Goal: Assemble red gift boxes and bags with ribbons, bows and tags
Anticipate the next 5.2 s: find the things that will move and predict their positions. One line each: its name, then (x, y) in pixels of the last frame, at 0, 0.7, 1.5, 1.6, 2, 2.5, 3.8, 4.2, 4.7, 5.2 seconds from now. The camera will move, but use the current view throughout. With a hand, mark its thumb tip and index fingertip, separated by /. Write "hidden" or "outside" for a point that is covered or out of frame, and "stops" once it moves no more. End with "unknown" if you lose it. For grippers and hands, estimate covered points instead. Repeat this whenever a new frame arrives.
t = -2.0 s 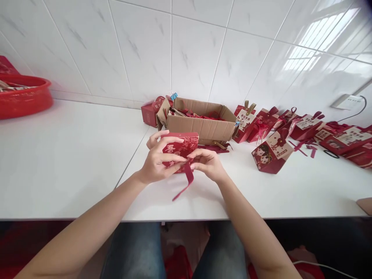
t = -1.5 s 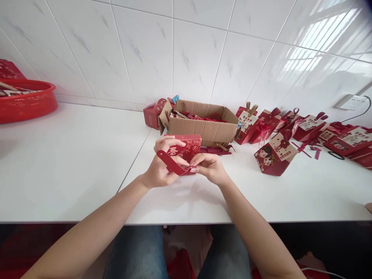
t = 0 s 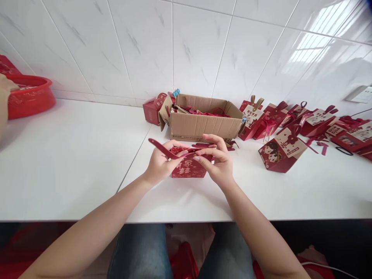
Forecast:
red gift bag with gold characters: (189, 164) (194, 155) (195, 155) (194, 155) (193, 158) (193, 157) (194, 161) (194, 162) (192, 161) (191, 163)
dark red handle strap: (167, 153) (169, 160) (174, 145) (172, 148) (178, 158) (179, 161) (179, 168) (180, 170) (183, 164) (181, 172)
left hand: (188, 154)/(188, 150) (181, 160)/(180, 137) (173, 145)/(174, 138) (173, 146)/(181, 142) (186, 155)/(192, 152) (186, 157)/(193, 155) (189, 166)/(191, 169) (190, 166)/(189, 170) (189, 165)/(190, 163) (188, 169)/(187, 170)
right hand: (195, 157)/(196, 156) (200, 160)/(204, 163) (200, 157)/(203, 161) (198, 159)/(201, 163) (193, 166)/(199, 170) (193, 166)/(198, 169) (192, 168)/(192, 162) (196, 166)/(193, 161) (193, 165)/(196, 161) (194, 168)/(196, 168)

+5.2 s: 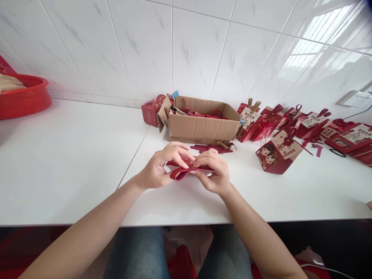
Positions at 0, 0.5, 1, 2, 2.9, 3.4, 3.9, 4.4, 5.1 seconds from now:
red gift bag with gold characters: (189, 164) (190, 166) (191, 167) (198, 175) (194, 170) (221, 178) (253, 155) (273, 140) (268, 143)
dark red handle strap: (180, 174) (182, 166) (184, 164) (206, 142) (203, 142) (234, 152) hidden hidden hidden
left hand: (186, 171)/(185, 172) (183, 165)/(188, 164) (184, 163)/(187, 162) (211, 145)/(205, 147) (195, 170)/(191, 153) (199, 177)/(197, 151) (199, 176)/(198, 152) (200, 177)/(198, 153) (166, 151)/(163, 142)
right hand: (193, 169)/(194, 170) (191, 169)/(195, 166) (194, 167)/(195, 167) (200, 156)/(207, 157) (200, 154)/(205, 152) (225, 190)/(229, 171) unknown

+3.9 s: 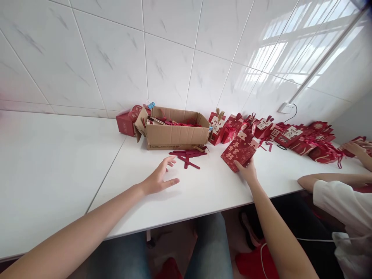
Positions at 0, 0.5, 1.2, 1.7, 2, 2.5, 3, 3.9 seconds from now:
red gift bag with gold characters: (221, 157) (237, 143) (232, 145) stops
red gift box with rounded flaps: (126, 123) (126, 123) (126, 123) (124, 120) (127, 120) (114, 138) (159, 170) (159, 165)
left hand: (178, 180)/(176, 158) (178, 180)/(176, 159) (146, 161)/(142, 152) (137, 124)/(118, 114) (139, 122)/(115, 110) (116, 141)/(97, 130) (143, 154)/(123, 131) (137, 113)/(131, 113)

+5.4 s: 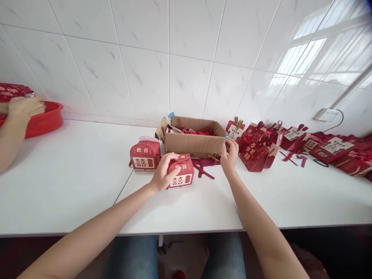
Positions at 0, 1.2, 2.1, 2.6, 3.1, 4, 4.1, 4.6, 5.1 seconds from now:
red gift box with rounded flaps: (180, 172) (181, 174) (180, 177) (182, 175) (182, 176) (184, 177) (183, 178) (184, 178) (184, 181)
red satin ribbon: hidden hidden (219, 182) (207, 179) (209, 180) (207, 181) stops
left hand: (179, 167)/(179, 160) (184, 175)/(180, 163) (174, 178)/(171, 157) (183, 172)/(175, 154) (182, 173)/(175, 156) (183, 179)/(178, 157) (183, 179)/(178, 158) (183, 180)/(179, 158) (184, 183)/(180, 160)

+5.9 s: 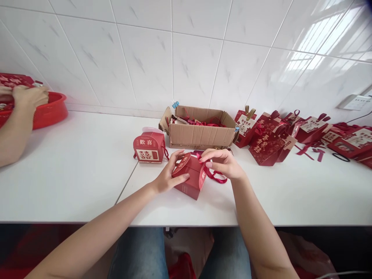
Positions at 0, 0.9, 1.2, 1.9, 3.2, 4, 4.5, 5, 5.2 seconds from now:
red gift box with rounded flaps: (190, 176) (187, 174) (186, 175) (190, 179) (193, 181) (193, 181) (193, 181) (195, 186) (194, 190)
red satin ribbon: (215, 176) (203, 161) (202, 166) (205, 167) (185, 158) (185, 159) (186, 135) (192, 130) (190, 127)
left hand: (188, 175)/(185, 152) (176, 152)/(173, 155) (176, 154)/(174, 155) (176, 153)/(178, 160) (164, 110)/(165, 120) (154, 97)/(156, 109) (184, 94)/(183, 93) (191, 83)/(190, 81) (197, 74)/(191, 78)
right hand: (206, 165)/(202, 162) (189, 145)/(189, 144) (184, 154)/(193, 150) (181, 157)/(191, 151) (219, 175)/(217, 181) (228, 164)/(229, 167) (226, 119)/(226, 120) (235, 103)/(226, 104) (233, 109)/(227, 105)

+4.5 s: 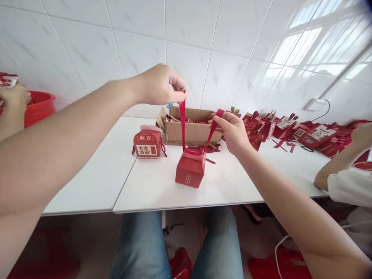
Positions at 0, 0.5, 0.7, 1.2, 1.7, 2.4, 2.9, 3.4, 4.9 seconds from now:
red satin ribbon: (183, 128) (187, 123) (186, 120) (187, 118) (198, 116) (203, 118) (200, 123) (200, 127) (199, 161)
left hand: (181, 95)/(181, 94) (186, 87)/(186, 86) (191, 81)/(187, 84) (195, 83)/(193, 84) (206, 87)/(212, 86) (213, 97)/(215, 82) (202, 93)/(200, 105) (214, 109)/(210, 110) (162, 143)/(154, 147)
right hand: (213, 115)/(213, 116) (218, 102)/(213, 104) (217, 106)/(213, 104) (213, 103)/(208, 107) (205, 99)/(202, 104) (207, 91)/(203, 100) (207, 111)/(213, 118) (209, 116)/(206, 122) (248, 170)/(246, 178)

